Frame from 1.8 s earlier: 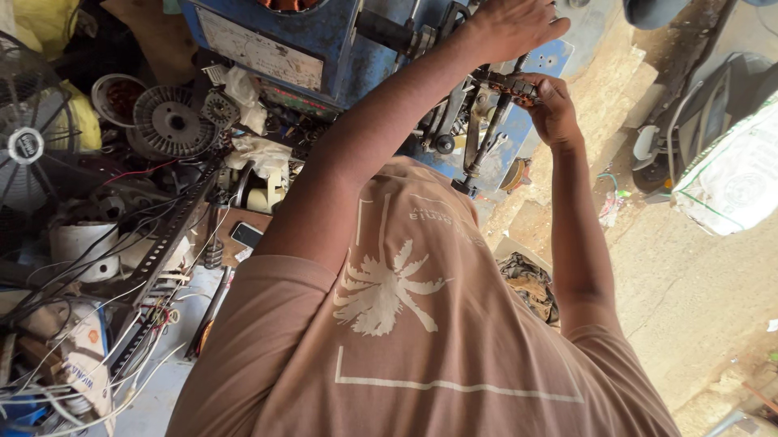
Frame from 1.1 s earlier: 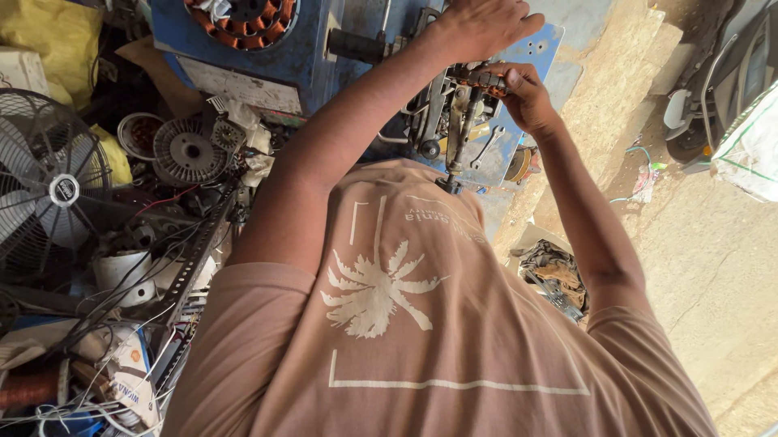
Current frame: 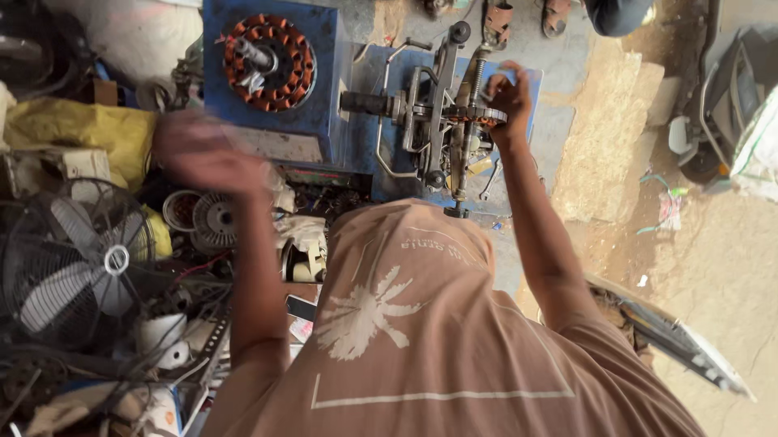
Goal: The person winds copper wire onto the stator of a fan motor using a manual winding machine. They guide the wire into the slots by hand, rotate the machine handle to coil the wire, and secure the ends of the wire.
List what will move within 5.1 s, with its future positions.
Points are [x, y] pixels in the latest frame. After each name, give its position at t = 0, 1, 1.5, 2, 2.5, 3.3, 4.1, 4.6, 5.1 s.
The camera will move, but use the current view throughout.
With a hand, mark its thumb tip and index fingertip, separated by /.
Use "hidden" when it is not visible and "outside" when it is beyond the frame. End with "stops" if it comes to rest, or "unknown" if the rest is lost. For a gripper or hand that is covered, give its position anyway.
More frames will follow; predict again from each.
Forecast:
left hand: [219, 129]/[197, 112] [223, 179]/[217, 190] [343, 195]/[348, 194] [289, 181]/[282, 177] [207, 110]/[205, 102] [209, 114]/[205, 104] [215, 116]/[209, 109] [208, 118]/[204, 108] [210, 119]/[213, 109]
right hand: [534, 76]/[514, 77] [481, 89]/[475, 99] [452, 99]/[460, 86] [457, 103]/[466, 88] [466, 95]/[473, 83] [461, 96]/[469, 85] stops

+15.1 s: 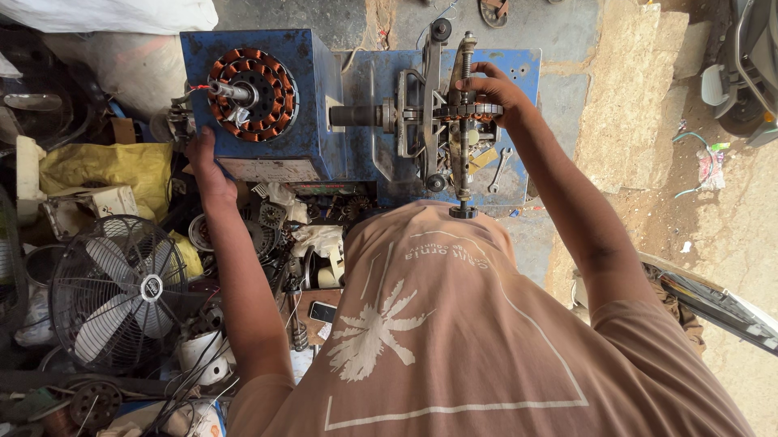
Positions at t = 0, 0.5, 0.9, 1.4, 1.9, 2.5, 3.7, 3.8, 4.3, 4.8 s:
small fan stator with partial copper windings: [479, 109] [479, 112] [479, 111] [479, 111] [478, 113] [484, 115] [517, 108] stops
left hand: [204, 133]/[209, 119] [206, 135]/[208, 120] [206, 133]/[209, 123] [205, 134]/[210, 122] [206, 137]/[213, 126] [301, 162]/[295, 154] [484, 88]/[494, 76] [478, 104]/[485, 87] [476, 118]/[481, 99] [500, 122]/[510, 118]
right hand: [461, 87]/[468, 69] [462, 90]/[469, 72] [463, 88]/[469, 71] [462, 86]/[469, 70] [462, 88]/[469, 72] [468, 127]/[502, 105] [517, 117]/[534, 97] [521, 116]/[535, 97] [524, 112]/[549, 91] [511, 118]/[539, 93]

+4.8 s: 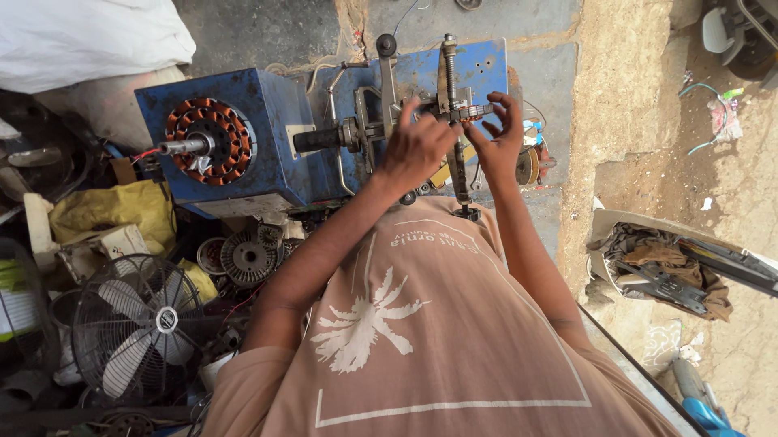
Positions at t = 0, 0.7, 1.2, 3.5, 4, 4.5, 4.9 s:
small fan stator with partial copper windings: [468, 113] [466, 113] [472, 116] [433, 122] [431, 125] [431, 120] [444, 119]
left hand: [451, 136]/[460, 130] [449, 91]/[440, 80] [433, 61]/[426, 67] unknown
right hand: [467, 126]/[492, 98] [489, 113]/[482, 95] [490, 99]/[493, 94] [447, 111]/[434, 113] [437, 117]/[428, 119] [457, 93]/[435, 100] [465, 64]/[455, 72]

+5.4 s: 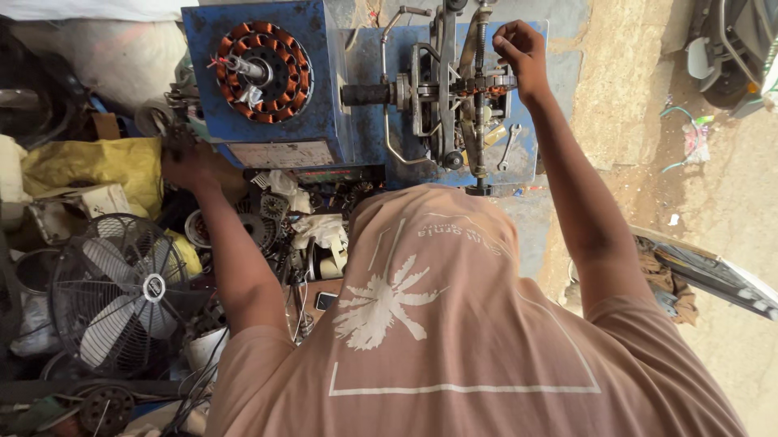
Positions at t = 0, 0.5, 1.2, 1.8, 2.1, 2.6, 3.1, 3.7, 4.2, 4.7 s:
left hand: [187, 134]/[184, 145] [328, 172]/[323, 174] [360, 178]/[357, 179] [246, 164]/[245, 160] [195, 107]/[203, 100] [206, 105]/[207, 98] [207, 99]/[214, 91] [207, 94]/[213, 87] [204, 101]/[213, 91] [205, 102]/[214, 92]
right hand: [495, 39]/[498, 41] [492, 43]/[487, 44] [486, 52]/[478, 50] [487, 47]/[480, 47] [488, 47]/[482, 48] [488, 46]/[483, 47] [488, 46]/[481, 46] [486, 44]/[479, 45] [487, 36]/[476, 55] [477, 49]/[469, 55]

